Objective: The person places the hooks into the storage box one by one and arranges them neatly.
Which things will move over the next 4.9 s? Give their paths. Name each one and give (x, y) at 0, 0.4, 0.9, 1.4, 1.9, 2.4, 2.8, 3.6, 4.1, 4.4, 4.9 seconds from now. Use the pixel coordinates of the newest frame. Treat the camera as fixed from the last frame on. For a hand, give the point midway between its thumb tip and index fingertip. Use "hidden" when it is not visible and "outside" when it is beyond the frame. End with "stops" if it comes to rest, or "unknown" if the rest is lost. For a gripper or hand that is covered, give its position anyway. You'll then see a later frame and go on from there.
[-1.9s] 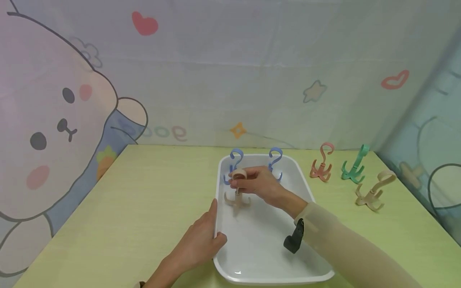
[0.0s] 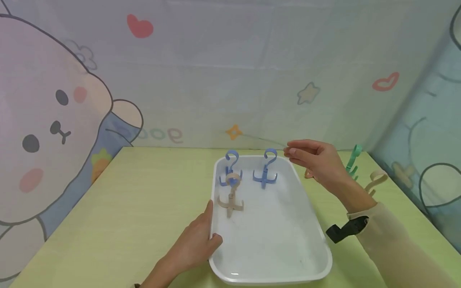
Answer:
right hand: (283, 150) (296, 156) (301, 160) (302, 163) (308, 169) (315, 171) (321, 173) (335, 179) (348, 183) (353, 185) (358, 186)

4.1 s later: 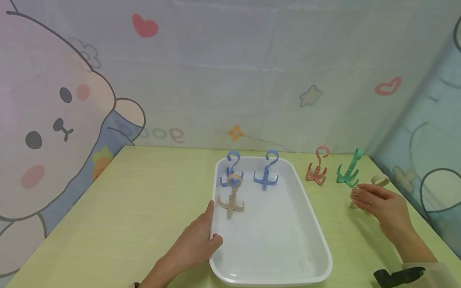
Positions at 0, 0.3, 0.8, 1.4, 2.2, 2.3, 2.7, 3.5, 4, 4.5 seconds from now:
beige plastic hook: (375, 186) (375, 186) (375, 186) (375, 186) (369, 196) stops
right hand: (349, 186) (354, 188) (359, 189) (365, 187) (372, 181) (370, 181) (360, 183) (360, 183) (360, 182) (360, 179)

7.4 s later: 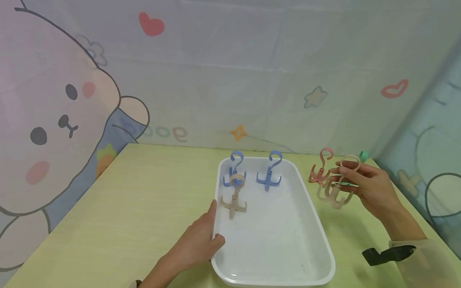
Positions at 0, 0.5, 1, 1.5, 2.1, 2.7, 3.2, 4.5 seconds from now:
beige plastic hook: (338, 186) (327, 185) (317, 187) (309, 188) (297, 191) (292, 190) (278, 186) (269, 193)
right hand: (331, 167) (319, 166) (308, 167) (301, 168) (289, 171) (283, 172) (271, 168) (262, 173)

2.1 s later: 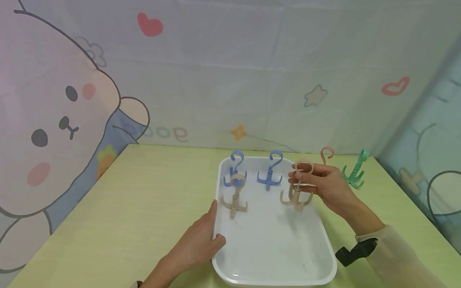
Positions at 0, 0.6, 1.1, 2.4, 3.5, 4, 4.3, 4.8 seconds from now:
beige plastic hook: (297, 190) (293, 189) (279, 186) (269, 193) (266, 199) stops
right hand: (290, 171) (284, 171) (271, 167) (263, 173) (262, 180) (261, 182) (261, 184) (260, 179)

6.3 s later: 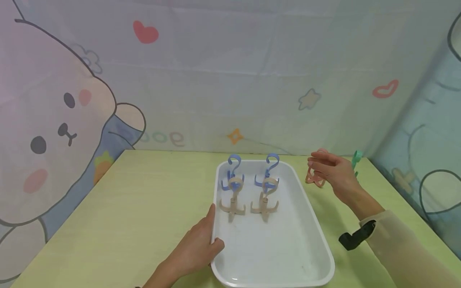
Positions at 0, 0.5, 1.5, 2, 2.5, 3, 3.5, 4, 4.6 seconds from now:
right hand: (303, 158) (310, 158) (320, 158) (320, 158) (318, 156) (314, 155) (311, 156) stops

